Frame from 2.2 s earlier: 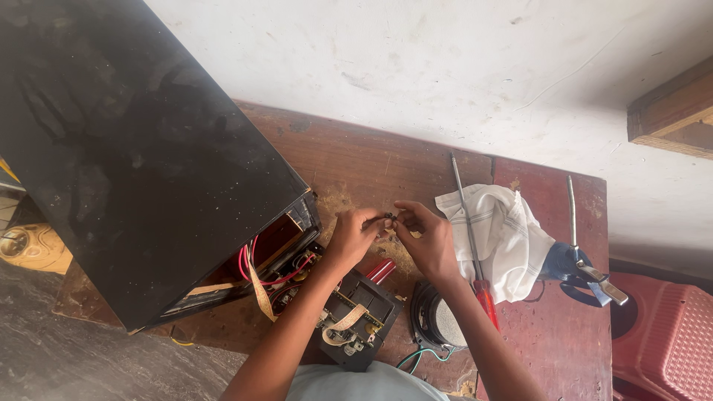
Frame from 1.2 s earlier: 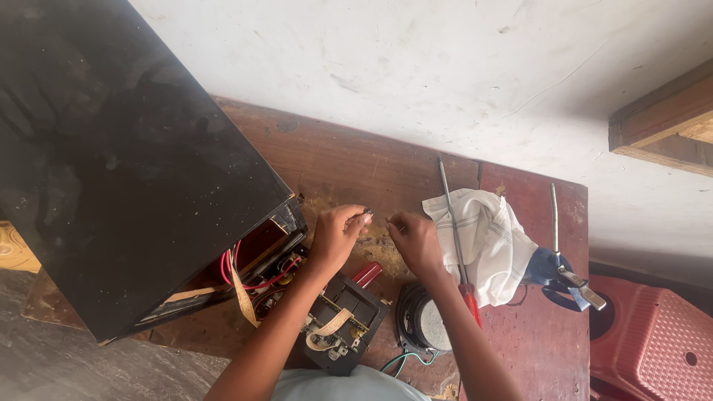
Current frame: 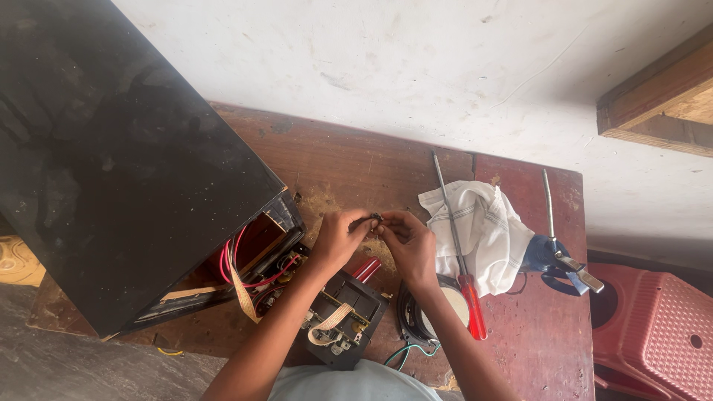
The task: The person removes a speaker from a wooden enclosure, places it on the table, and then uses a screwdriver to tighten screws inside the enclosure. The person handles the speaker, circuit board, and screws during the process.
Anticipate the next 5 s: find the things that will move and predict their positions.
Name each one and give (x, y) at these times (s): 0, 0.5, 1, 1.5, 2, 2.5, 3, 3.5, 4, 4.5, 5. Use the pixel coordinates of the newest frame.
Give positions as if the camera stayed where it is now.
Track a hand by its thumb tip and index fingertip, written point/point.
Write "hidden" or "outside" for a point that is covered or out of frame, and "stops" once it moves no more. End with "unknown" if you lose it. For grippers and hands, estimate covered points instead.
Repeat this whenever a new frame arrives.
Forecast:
short red-handled screwdriver: (365, 271) (365, 271) (365, 271) hidden hidden hidden (364, 286) (391, 277) (422, 270) (475, 253) (373, 256)
small black screws: (375, 219) (377, 221) hidden hidden hidden hidden (309, 299) (308, 292) hidden hidden hidden
left hand: (375, 221)/(379, 219) (377, 224)/(380, 223) (387, 243)/(389, 230) (391, 260)/(383, 253) (316, 257)/(358, 240) (323, 269)/(335, 268) (294, 278)/(325, 255) (306, 276)/(323, 244) (325, 268)/(332, 243) (344, 277)/(339, 243) (359, 309)/(347, 253)
right hand: (382, 228)/(384, 216) (383, 229)/(391, 211) (395, 219)/(379, 230) (399, 235)/(384, 241) (358, 282)/(344, 263) (374, 333)/(359, 300) (371, 299)/(360, 283) (410, 289)/(390, 272) (460, 270)/(434, 254) (443, 279)/(449, 255) (365, 295)/(365, 284)

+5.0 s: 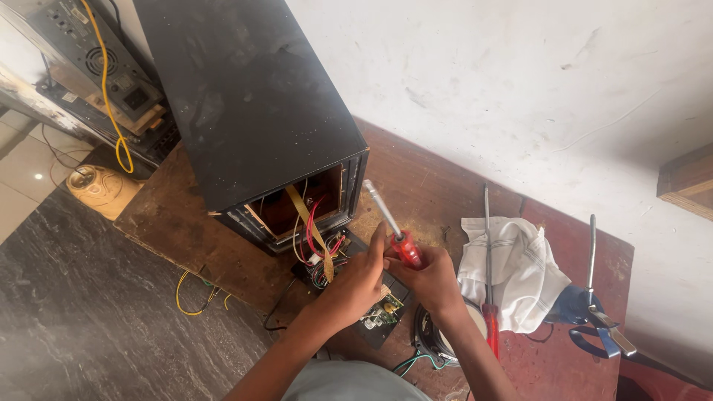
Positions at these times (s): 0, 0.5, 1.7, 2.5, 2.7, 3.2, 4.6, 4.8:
short red-handled screwdriver: (401, 239) (406, 238) (409, 226) (373, 252) (365, 247) (390, 280) (403, 268) (401, 269)
small black screws: hidden hidden (382, 255) (354, 241) (347, 237) (326, 227) (335, 221) (332, 220)
left hand: (377, 277)/(381, 221) (378, 286)/(385, 232) (375, 251)/(389, 244) (359, 245)/(373, 254) (341, 239)/(354, 253) (308, 217)/(324, 228) (319, 208)/(334, 223) (316, 208)/(332, 222)
right hand: (387, 264)/(389, 257) (387, 267)/(388, 265) (390, 257)/(391, 255) (368, 272)/(369, 257) (376, 282)/(378, 268) (408, 308)/(414, 281) (420, 296)/(427, 270) (416, 295)/(421, 267)

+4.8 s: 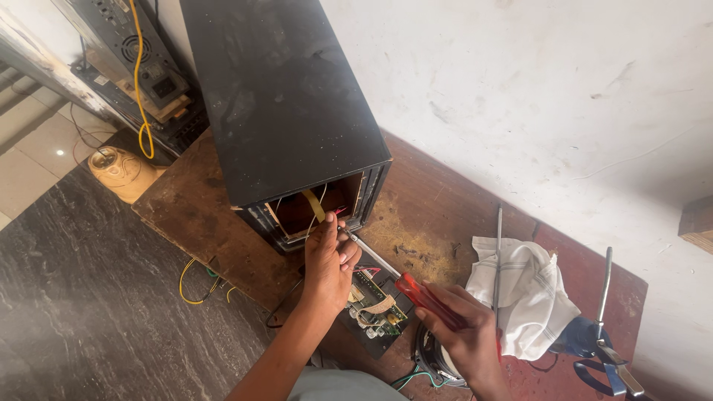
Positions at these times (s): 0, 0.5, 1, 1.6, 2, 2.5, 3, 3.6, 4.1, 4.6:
short red-handled screwdriver: (407, 284) (407, 279) (404, 280) (418, 277) (418, 273) (370, 244) (354, 203) (339, 178) (337, 169) (337, 163)
left hand: (328, 215)/(342, 231) (333, 212)/(343, 229) (335, 209)/(345, 227) (384, 207)/(383, 226) (381, 206)/(383, 215) (321, 178)/(321, 192) (312, 141)/(320, 146) (317, 111)/(324, 109) (306, 92)/(316, 88) (326, 86)/(330, 82)
right hand: (419, 313)/(427, 285) (426, 308)/(425, 284) (429, 313)/(420, 288) (423, 302)/(429, 275) (423, 294)/(426, 272) (381, 275)/(378, 247) (369, 226)/(360, 204) (346, 196)/(339, 177) (343, 185)/(333, 179) (346, 187)/(341, 168)

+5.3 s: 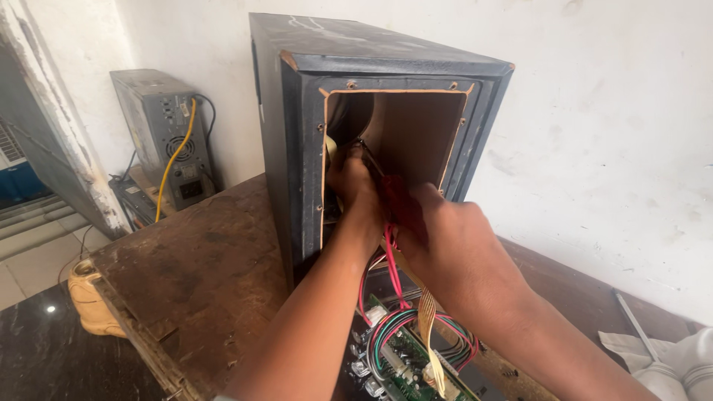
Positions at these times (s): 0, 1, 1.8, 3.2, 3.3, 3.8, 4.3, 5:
short red-handled screwdriver: (393, 189) (395, 199) (420, 196) (427, 195) (429, 191) (429, 192) (426, 197) (417, 205)
left hand: (357, 148)/(360, 145) (361, 153)/(370, 149) (362, 163)/(369, 146) (362, 143)/(370, 133) (362, 142)/(371, 131) (360, 142)/(368, 134) (357, 146)/(365, 137) (357, 150)/(366, 137)
right hand: (399, 235)/(413, 204) (403, 229)/(415, 192) (446, 227)/(437, 200) (458, 226)/(442, 192) (458, 220)/(444, 189) (457, 217)/(442, 184) (460, 226)/(443, 195) (437, 236)/(446, 201)

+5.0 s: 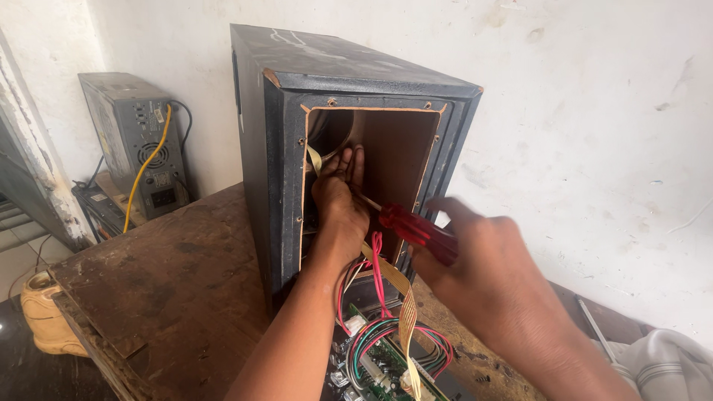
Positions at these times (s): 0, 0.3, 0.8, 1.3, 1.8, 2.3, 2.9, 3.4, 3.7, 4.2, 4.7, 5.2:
short red-handled screwdriver: (396, 218) (395, 216) (400, 213) (400, 213) (400, 211) (398, 209) (393, 203) (382, 202) (382, 201) (381, 198) (378, 197) (377, 203)
left hand: (336, 162)/(345, 150) (331, 164)/(344, 149) (337, 162)/(350, 147) (335, 164)/(352, 148) (344, 156)/(354, 142) (332, 161)/(347, 147) (347, 184)/(356, 173) (345, 164)/(365, 161) (347, 163)/(369, 157) (347, 162)/(368, 156) (348, 162)/(368, 157) (345, 158)/(358, 156)
right hand: (415, 249)/(422, 214) (419, 253)/(418, 233) (428, 248)/(425, 233) (424, 249)/(425, 237) (425, 242)/(429, 233) (417, 236)/(425, 229) (408, 232)/(425, 208) (395, 231)/(428, 207) (394, 228)/(427, 205) (393, 226)/(425, 205) (391, 223)/(425, 199) (386, 238)/(421, 204)

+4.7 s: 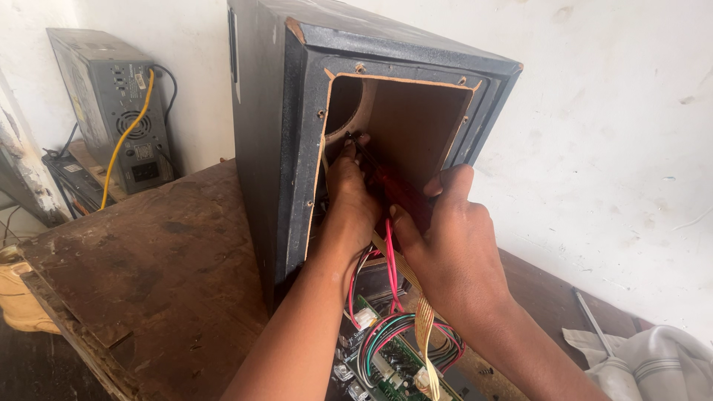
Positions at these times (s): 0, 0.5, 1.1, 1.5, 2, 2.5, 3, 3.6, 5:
short red-handled screwdriver: (388, 182) (388, 188) (383, 188) (388, 176) (382, 176) (386, 174) (375, 172) (383, 169) (383, 185)
right hand: (401, 210)/(437, 186) (395, 226)/(434, 191) (402, 238)/(431, 183) (405, 211)/(435, 160) (406, 223)/(426, 198) (413, 221)/(424, 185) (398, 230)/(395, 199) (429, 226)/(412, 181) (395, 226)/(426, 191)

